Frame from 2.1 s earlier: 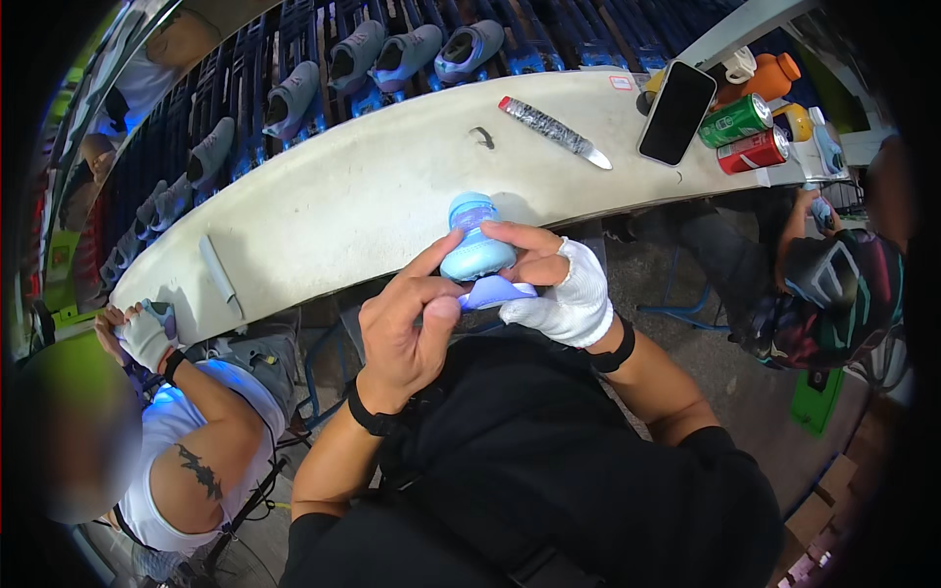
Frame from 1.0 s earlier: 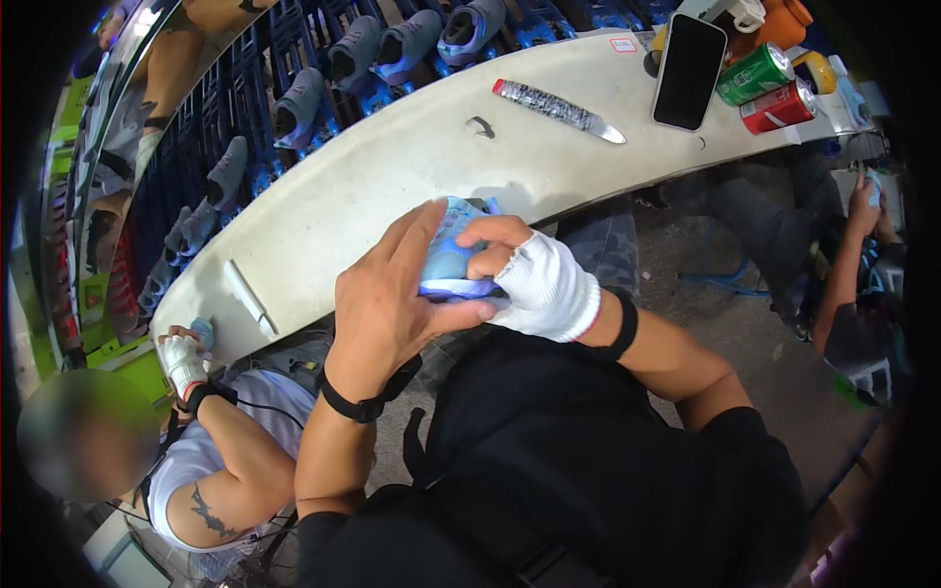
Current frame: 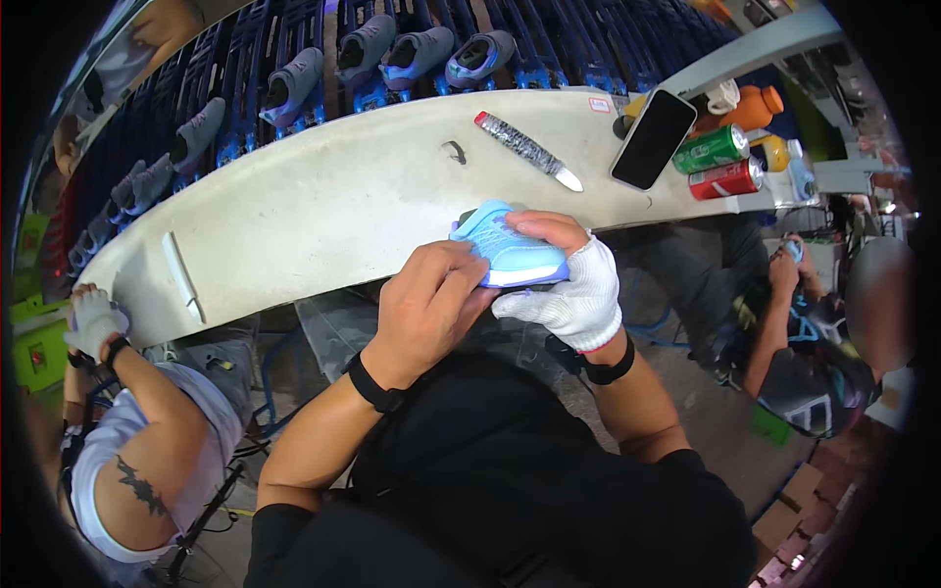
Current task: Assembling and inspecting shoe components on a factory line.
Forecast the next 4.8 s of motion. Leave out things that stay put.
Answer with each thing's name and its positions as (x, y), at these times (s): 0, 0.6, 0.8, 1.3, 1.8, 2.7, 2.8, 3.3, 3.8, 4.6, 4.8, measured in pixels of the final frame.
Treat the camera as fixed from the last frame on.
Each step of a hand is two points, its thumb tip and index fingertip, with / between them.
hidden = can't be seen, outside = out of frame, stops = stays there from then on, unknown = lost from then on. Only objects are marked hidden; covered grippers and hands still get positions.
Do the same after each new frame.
light blue knit shoe upper: (503, 243) (478, 257) (479, 251) (434, 201) (481, 188) (425, 276) (426, 279) (445, 252) (522, 249) hidden hidden
white and purple shoe sole: (522, 275) (492, 296) (492, 289) (466, 201) (513, 180) (438, 316) (438, 319) (454, 303) (522, 285) hidden hidden
light blue knit shoe upper: (481, 57) (481, 57) (481, 57) (481, 57) (481, 57) (481, 57) (481, 57) (481, 57) (492, 37) (303, 241) (333, 247)
left hand: (484, 289)/(484, 262) (465, 304)/(458, 272) (422, 282)/(429, 236) (445, 246)/(421, 172) (490, 230)/(462, 163) (442, 344)/(433, 262) (439, 333)/(437, 267) (517, 307)/(494, 161) (480, 17)/(471, 36) (391, 221)/(387, 185) (392, 224)/(396, 188)
right hand: (493, 310)/(520, 222) (492, 323)/(517, 271) (585, 230)/(549, 220) (464, 169)/(456, 137) (541, 147)/(502, 131) (454, 298)/(464, 247) (449, 299)/(468, 252) (456, 309)/(501, 220) (522, 308)/(568, 230) unknown

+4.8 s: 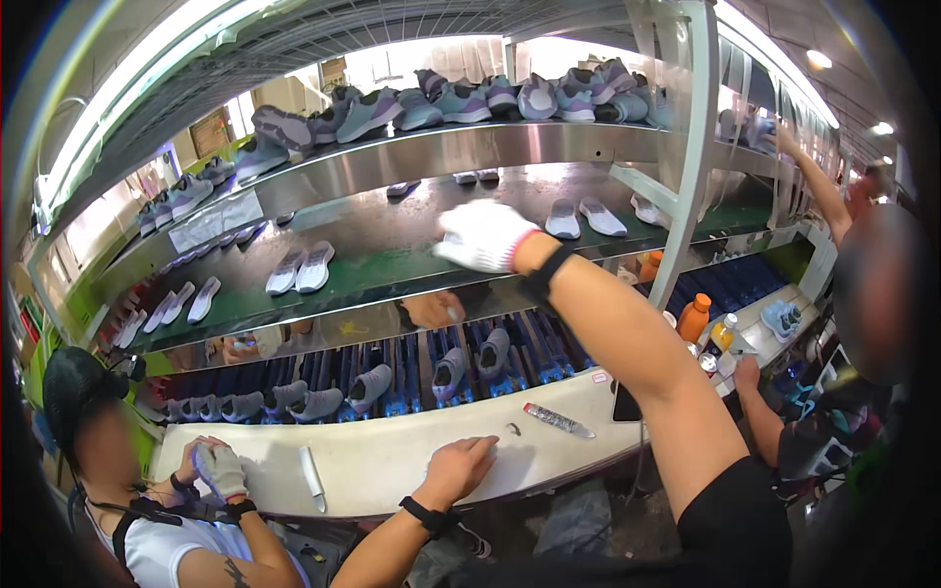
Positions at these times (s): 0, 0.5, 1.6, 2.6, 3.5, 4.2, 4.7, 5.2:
light blue knit shoe upper: (459, 467) (508, 465) (497, 467) (497, 480) (462, 482) (478, 475) (485, 482) (470, 486)
white and purple shoe sole: hidden hidden hidden hidden (528, 291) (488, 497) (492, 502) (472, 504)
pair of white shoe soles: (582, 219) (570, 216) (393, 258) (393, 258) (393, 258) hidden hidden hidden
left hand: (492, 459)/(494, 439) (517, 482)/(521, 465) (510, 485)/(514, 463) (500, 490)/(503, 467) (449, 502)/(457, 482) (478, 504)/(460, 503) (489, 511)/(461, 509) (470, 514)/(446, 497)
right hand: (438, 250)/(451, 237) (583, 227)/(587, 222) (641, 211)/(648, 204) (586, 235)/(582, 218) (549, 338)/(547, 322) (490, 503)/(499, 490) (495, 514)/(513, 495) (468, 513)/(496, 497)

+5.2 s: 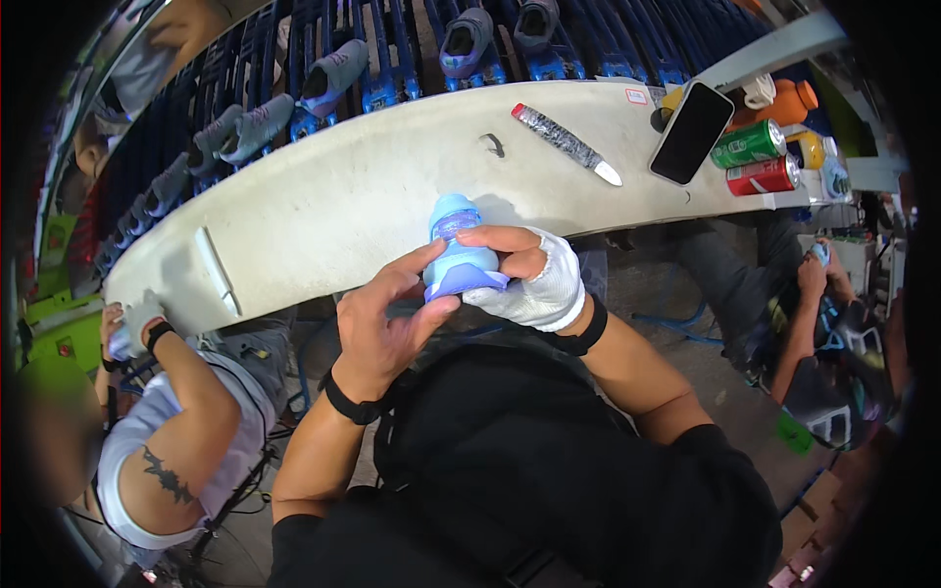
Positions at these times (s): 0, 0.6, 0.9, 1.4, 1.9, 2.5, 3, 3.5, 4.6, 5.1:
light blue knit shoe upper: (460, 243) (462, 244) (451, 237) (427, 256) (419, 255) (516, 239) (500, 242) (447, 221) (565, 202) (519, 252)
white and purple shoe sole: (465, 281) (474, 285) (449, 285) (424, 306) (430, 284) (534, 274) (517, 285) (487, 204) (586, 190) (524, 282)
left hand: (462, 300)/(424, 272) (447, 309)/(455, 260) (424, 298)/(428, 263) (453, 333)/(421, 235) (417, 301)/(405, 246) (500, 290)/(493, 264) (482, 294)/(468, 257) (462, 261)/(442, 191) (546, 227)/(560, 178) (529, 305)/(493, 266)
right hand: (458, 293)/(504, 271) (460, 302)/(505, 279) (439, 297)/(477, 276) (429, 318)/(449, 291) (450, 291)/(471, 266) (502, 317)/(519, 237) (512, 300)/(524, 265) (445, 263)/(430, 149) (537, 194)/(533, 152) (530, 270)/(537, 213)

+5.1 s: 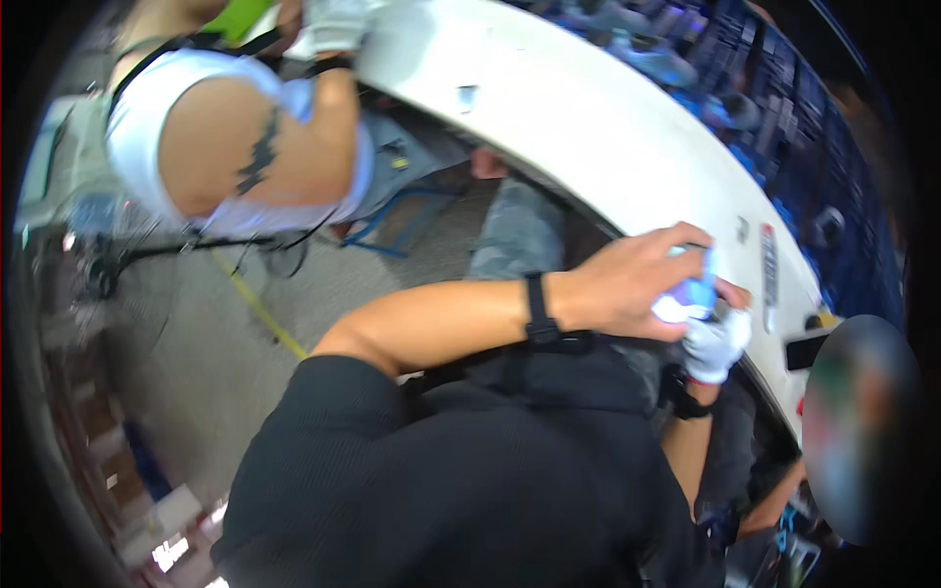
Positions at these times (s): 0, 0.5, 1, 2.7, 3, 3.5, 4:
light blue knit shoe upper: (691, 287) (701, 264) hidden hidden hidden hidden hidden
white and purple shoe sole: (673, 309) (681, 291) hidden hidden hidden hidden hidden
light blue knit shoe upper: (826, 228) (826, 228) (826, 228) (823, 239) (813, 176) (755, 210) (753, 276)
left hand: (676, 326)/(691, 277) (678, 301)/(696, 248) (679, 205)/(671, 196) (682, 233)/(668, 222) (662, 192)/(658, 171) (705, 223)/(724, 181) (686, 273)/(736, 257)

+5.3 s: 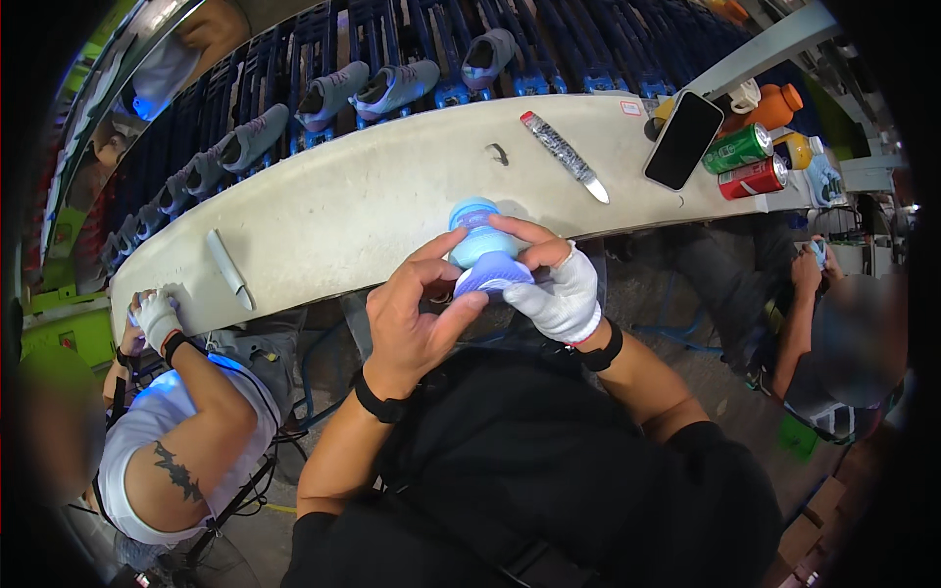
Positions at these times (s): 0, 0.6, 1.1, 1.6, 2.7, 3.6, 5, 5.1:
light blue knit shoe upper: (479, 235) (480, 244) (458, 245) (434, 258) (502, 245) (434, 207) (413, 266) (405, 257)
white and purple shoe sole: (493, 275) (494, 285) (455, 285) (439, 291) (546, 282) (502, 180) (425, 292) (418, 283)
left hand: (480, 292)/(454, 277) (486, 296)/(450, 280) (440, 302)/(440, 246) (450, 302)/(427, 241) (504, 299)/(486, 271) (455, 243)/(423, 183) (426, 322)/(405, 257) (418, 318)/(393, 253)
right hand: (501, 293)/(520, 269) (493, 302)/(525, 274) (458, 297)/(491, 273) (468, 291)/(486, 265) (516, 316)/(529, 268) (494, 160)/(480, 141) (610, 359)/(612, 342) (623, 376)/(626, 362)

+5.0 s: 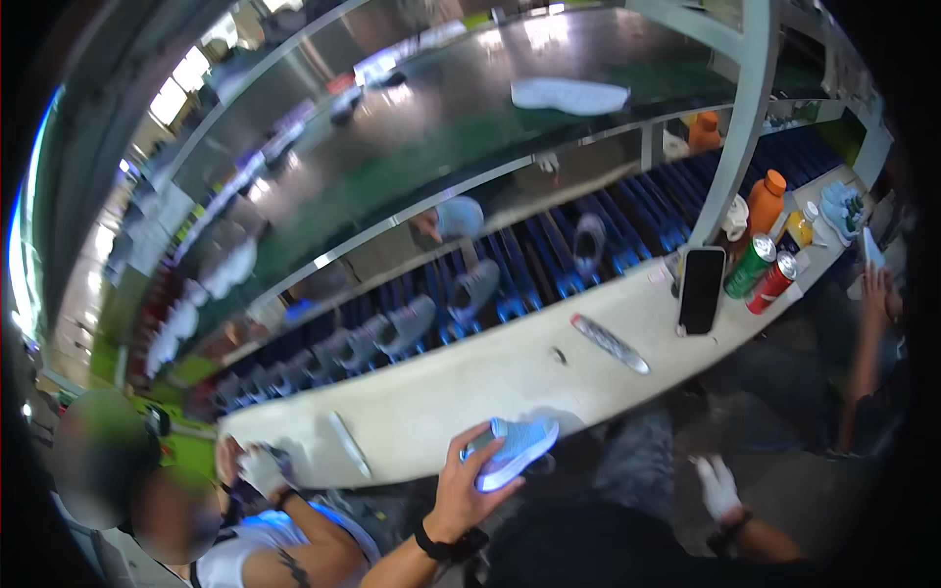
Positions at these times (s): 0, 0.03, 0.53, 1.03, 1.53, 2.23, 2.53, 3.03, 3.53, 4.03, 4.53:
light blue knit shoe upper: (510, 444) (504, 438) (258, 3) hidden hidden hidden hidden hidden hidden hidden hidden
white and purple shoe sole: (522, 460) (516, 455) (282, 18) hidden hidden hidden hidden hidden hidden hidden hidden
light blue knit shoe upper: (588, 243) (588, 243) (588, 243) (588, 243) (559, 222) (530, 387) (507, 396) (553, 424) (554, 429) (553, 432) (523, 446)
white and purple shoe sole: (570, 97) (570, 97) (570, 97) (570, 97) (570, 97) (570, 97) (572, 98) (599, 377) (560, 456) (558, 454) (528, 469)
left hand: (522, 481)/(504, 438) (516, 479)/(496, 437) (293, 21)/outside (605, 264)/(616, 247) (556, 233)/(551, 213) (526, 395)/(519, 368) (535, 379)/(544, 353) (566, 441)/(565, 422) (563, 464)/(543, 459) (563, 465)/(534, 464) (538, 485)/(512, 423)
right hand: (691, 486)/(693, 472) (711, 497)/(712, 484) (606, 426)/(603, 408) (550, 410)/(547, 415) (614, 545)/(608, 545) (635, 157)/(640, 133) (598, 113)/(608, 99) (612, 372)/(615, 349) (568, 469)/(577, 446) (564, 466)/(582, 446) (542, 481)/(550, 461)

